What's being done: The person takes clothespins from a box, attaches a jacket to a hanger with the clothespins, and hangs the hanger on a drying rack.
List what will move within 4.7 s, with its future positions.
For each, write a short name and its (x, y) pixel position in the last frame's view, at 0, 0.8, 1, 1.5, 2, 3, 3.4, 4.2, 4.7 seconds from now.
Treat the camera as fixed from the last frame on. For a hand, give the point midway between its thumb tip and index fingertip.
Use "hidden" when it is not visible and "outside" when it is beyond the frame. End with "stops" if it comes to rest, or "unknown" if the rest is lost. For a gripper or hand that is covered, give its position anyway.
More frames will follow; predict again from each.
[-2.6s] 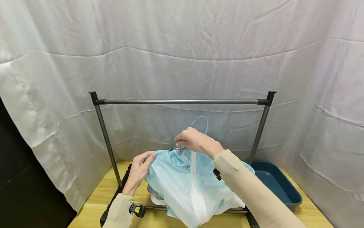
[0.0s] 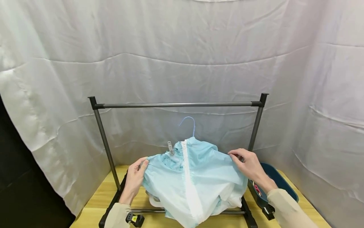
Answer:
right hand: (231, 156) (249, 159) (256, 160) (257, 176) (257, 185) (262, 195) (265, 197) (264, 188) (264, 180)

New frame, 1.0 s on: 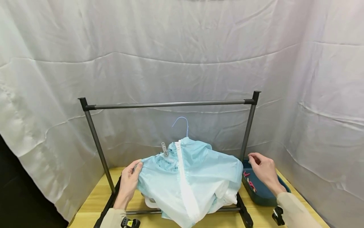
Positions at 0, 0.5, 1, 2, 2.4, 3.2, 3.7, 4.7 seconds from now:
yellow clothespin: hidden hidden hidden hidden hidden (259, 184) (261, 180) (252, 167)
right hand: (250, 157) (252, 172) (252, 181) (256, 190) (259, 193) (259, 183) (258, 175) (250, 162)

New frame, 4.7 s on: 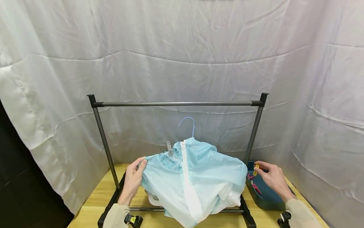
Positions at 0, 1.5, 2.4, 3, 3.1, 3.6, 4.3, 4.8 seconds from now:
yellow clothespin: (256, 170) (222, 145) (215, 151) (215, 151) (215, 151) (216, 149) (216, 149) hidden
right hand: (255, 165) (225, 140) (216, 146) (216, 147) (215, 147) (216, 146) (225, 157) unknown

